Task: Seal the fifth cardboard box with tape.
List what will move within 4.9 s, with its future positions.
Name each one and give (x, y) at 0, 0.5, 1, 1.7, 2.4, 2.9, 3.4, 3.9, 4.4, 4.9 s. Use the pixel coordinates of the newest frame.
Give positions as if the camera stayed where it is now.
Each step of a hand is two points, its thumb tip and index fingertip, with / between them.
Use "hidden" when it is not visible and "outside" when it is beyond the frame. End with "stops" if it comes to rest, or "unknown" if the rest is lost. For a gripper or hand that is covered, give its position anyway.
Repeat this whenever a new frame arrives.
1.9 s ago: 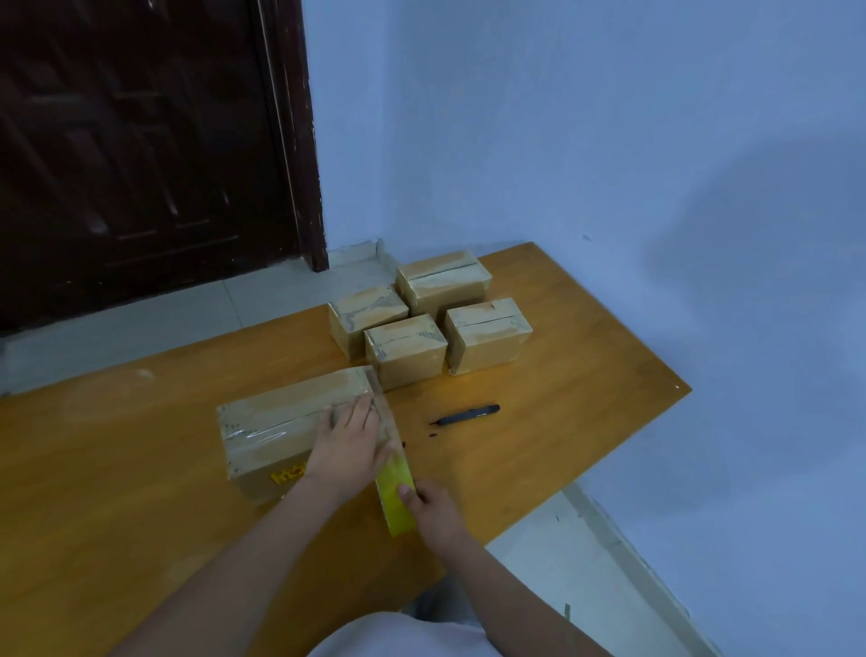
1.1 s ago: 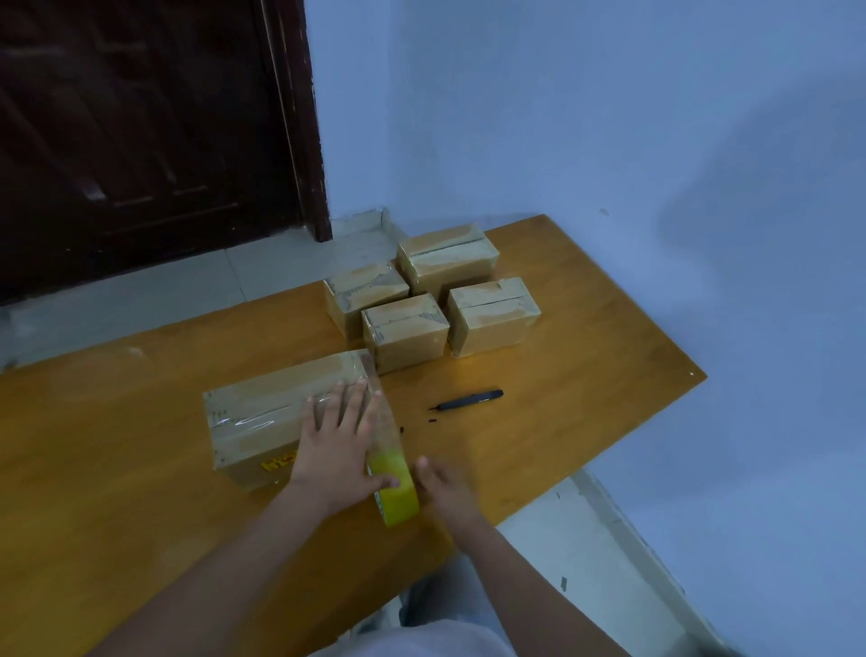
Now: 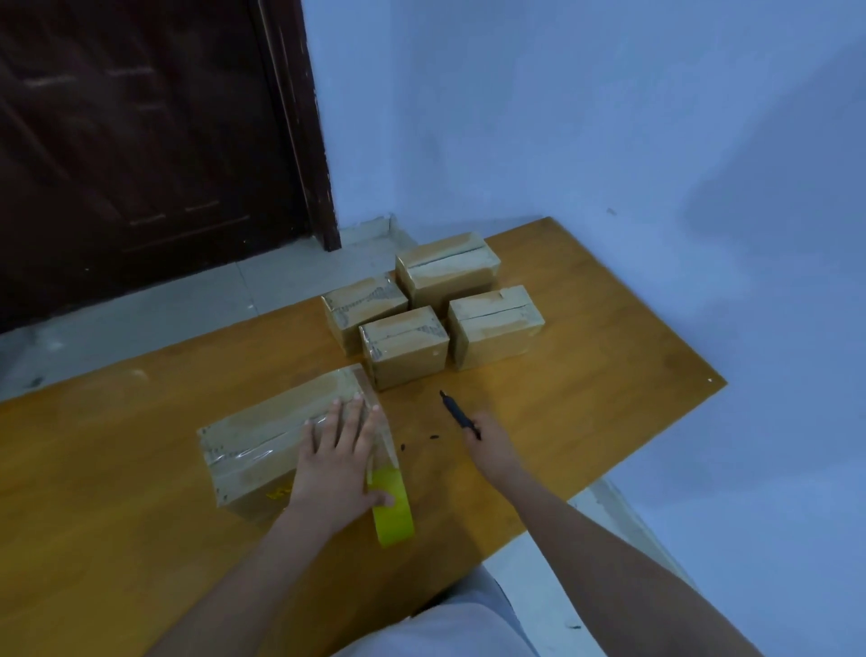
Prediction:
black utility knife: (461, 416) (449, 444) (435, 472) (414, 461) (457, 452) (465, 466) stops
left hand: (400, 491)/(368, 399) (398, 493)/(369, 400) (399, 493)/(368, 401) (399, 492)/(366, 401) (397, 495)/(364, 403) (400, 493)/(367, 402) (377, 440)/(369, 400) (368, 456)/(365, 417) (356, 460)/(365, 411) (365, 435)/(359, 412)
right hand: (465, 428)/(461, 429) (452, 452)/(449, 432) (444, 479)/(429, 458) (441, 478)/(423, 470) (482, 460)/(471, 447) (390, 465)/(387, 464) (378, 487)/(375, 490) (385, 500)/(378, 498) stops

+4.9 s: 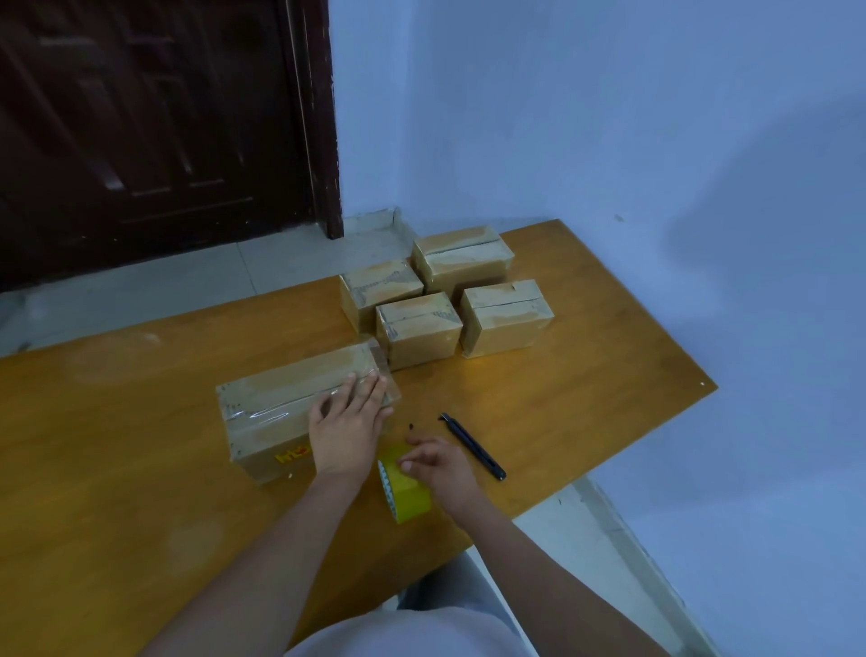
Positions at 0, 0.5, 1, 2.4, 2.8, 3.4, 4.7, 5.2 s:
long cardboard box with yellow logo: (300, 410) (302, 406) (302, 410) (303, 417) (303, 410) (302, 419) (250, 442) (250, 442)
yellow packing tape roll: (403, 486) (424, 465) (431, 443) (425, 388) (435, 376) (432, 384) (313, 372) (325, 363)
left hand: (383, 407)/(376, 387) (375, 352)/(362, 332) (376, 342)/(366, 346) (384, 340)/(376, 355) (394, 387)/(388, 383) (398, 397)/(400, 365) (251, 400)/(227, 398) (282, 439)/(237, 370)
right hand: (396, 466)/(395, 462) (419, 447)/(415, 446) (423, 424)/(421, 421) (422, 372)/(416, 365) (432, 358)/(425, 354) (429, 364)/(423, 361) (304, 348)/(299, 347) (318, 337)/(315, 336)

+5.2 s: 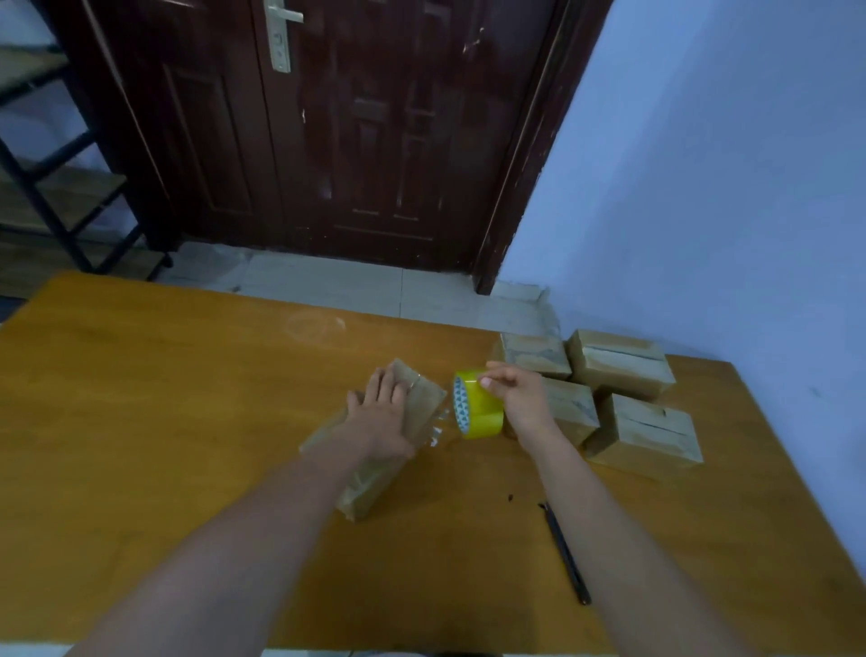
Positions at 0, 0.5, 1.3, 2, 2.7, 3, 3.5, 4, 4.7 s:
yellow packing tape roll: (478, 405) (490, 406) (513, 384) (513, 451) (503, 482) (488, 487) (470, 502) (465, 504) (457, 509)
left hand: (413, 451)/(402, 378) (463, 408)/(454, 373) (482, 340)/(477, 352) (454, 328)/(450, 323) (456, 357)/(452, 361) (451, 367)/(438, 348) (441, 371)/(436, 376) (443, 379)/(442, 380) (440, 380)/(438, 382)
right hand: (480, 381)/(479, 380) (491, 383)/(487, 377) (543, 344)/(525, 355) (509, 412)/(506, 429) (497, 456)/(502, 479) (483, 462)/(488, 489) (467, 477)/(464, 497) (463, 479)/(459, 498) (451, 480)/(453, 498)

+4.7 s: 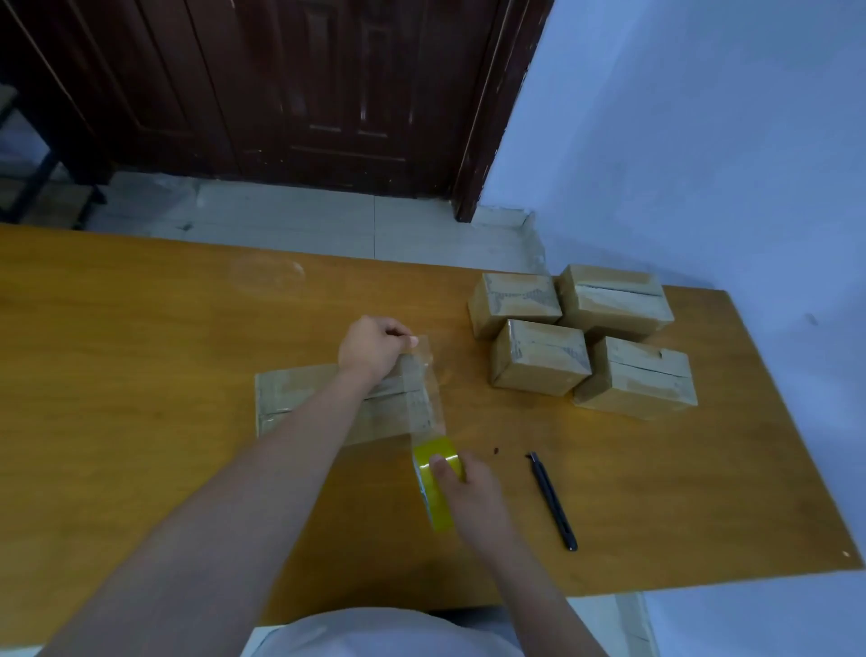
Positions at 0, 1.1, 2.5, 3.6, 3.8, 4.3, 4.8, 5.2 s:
long cardboard box with yellow logo: (341, 409) (341, 409) (349, 426) (356, 426) (356, 428) (356, 428) (340, 424) (332, 432)
yellow packing tape roll: (438, 482) (444, 468) (448, 503) (465, 500) (466, 498) (459, 499) (488, 492) (479, 485)
black utility knife: (552, 501) (552, 501) (552, 501) (504, 427) (531, 434) stops
left hand: (416, 335)/(414, 337) (412, 340)/(411, 340) (451, 454)/(417, 395) (459, 481)/(426, 394) (462, 481)/(428, 393) (446, 432)/(424, 392) (424, 428)/(412, 405) (421, 400)/(395, 379)
right hand: (432, 451)/(434, 470) (437, 425)/(438, 431) (443, 462)/(448, 474) (483, 439)/(474, 437) (520, 436)/(508, 433) (434, 469)/(439, 470) (471, 459)/(474, 449) (465, 450)/(463, 438)

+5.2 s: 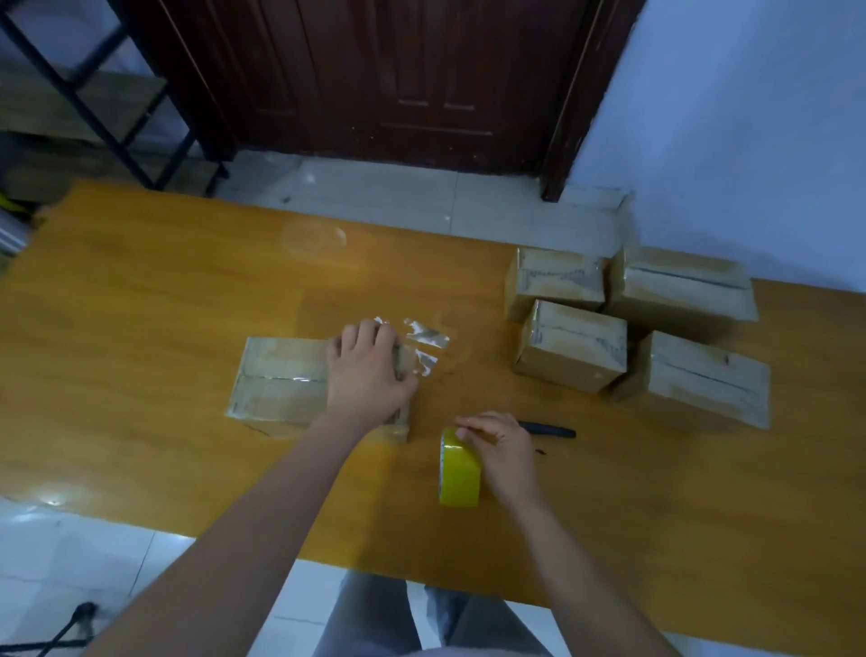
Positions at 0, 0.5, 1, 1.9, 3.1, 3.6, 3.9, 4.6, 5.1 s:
long cardboard box with yellow logo: (321, 389) (320, 390) (317, 395) (316, 396) (352, 330) (363, 355) stops
yellow packing tape roll: (459, 467) (457, 464) (457, 465) (448, 454) (421, 441) (426, 448) (435, 433) (456, 313) (406, 219)
left hand: (410, 371)/(391, 347) (426, 366)/(405, 371) (407, 387)/(401, 391) (332, 337)/(322, 324) (275, 362)/(259, 316) (273, 388)/(282, 357) (272, 278)/(275, 271) (464, 242)/(440, 234) (379, 156)/(376, 176)
right hand: (451, 429)/(450, 417) (452, 422)/(447, 416) (449, 423)/(449, 413) (444, 418)/(445, 419) (417, 420)/(418, 427) (429, 429)/(426, 438) (447, 397)/(440, 407) (453, 212)/(443, 212) (416, 154)/(429, 176)

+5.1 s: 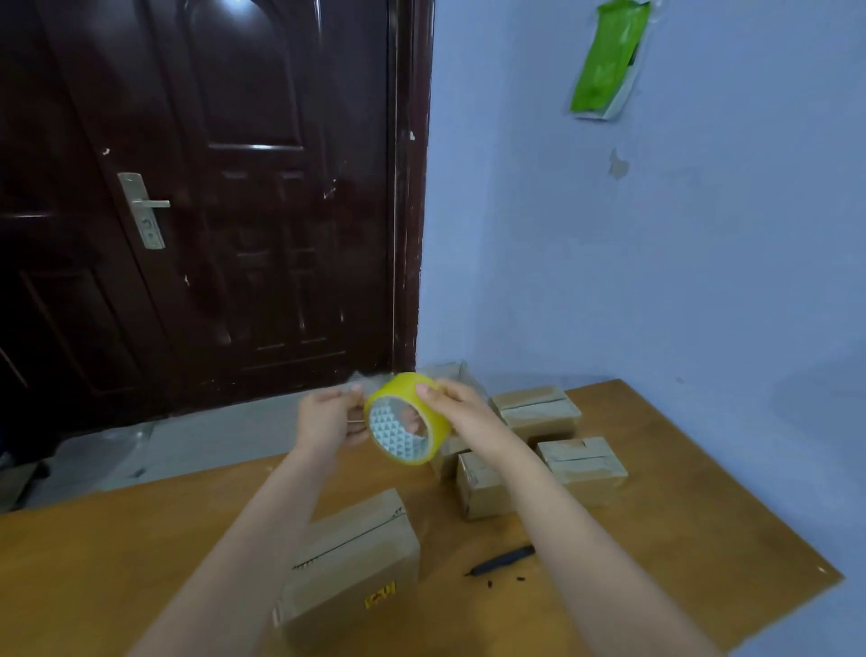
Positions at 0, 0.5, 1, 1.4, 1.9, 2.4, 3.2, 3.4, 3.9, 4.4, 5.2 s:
long cardboard box with yellow logo: (346, 566) (346, 566) (346, 566) (346, 566) (346, 566) (341, 563) (346, 551) (348, 551) (355, 539) stops
yellow packing tape roll: (406, 419) (387, 462) (450, 486) (440, 501) (423, 516) (427, 521) (432, 594) (450, 642) (461, 635) stops
black utility knife: (502, 559) (502, 559) (502, 559) (502, 559) (502, 559) (502, 559) (502, 559) (502, 559) (502, 559) (482, 553) (477, 562)
left hand: (366, 391)/(370, 403) (251, 451)/(260, 448) (272, 534)/(285, 542) (264, 562)/(266, 567) (250, 577)/(258, 579) (259, 604)/(268, 602) (369, 512)/(327, 493) (368, 515)/(332, 489) (450, 601)/(405, 571) (460, 607)/(387, 562) (460, 604)/(388, 559)
right hand: (411, 384)/(405, 393) (354, 451)/(387, 447) (406, 488)/(432, 477) (397, 492)/(433, 493) (391, 498)/(404, 504) (389, 507)/(418, 510) (419, 585)/(433, 601) (423, 606)/(453, 627) (447, 576)/(440, 600) (494, 549)/(483, 554) (489, 570)/(484, 561)

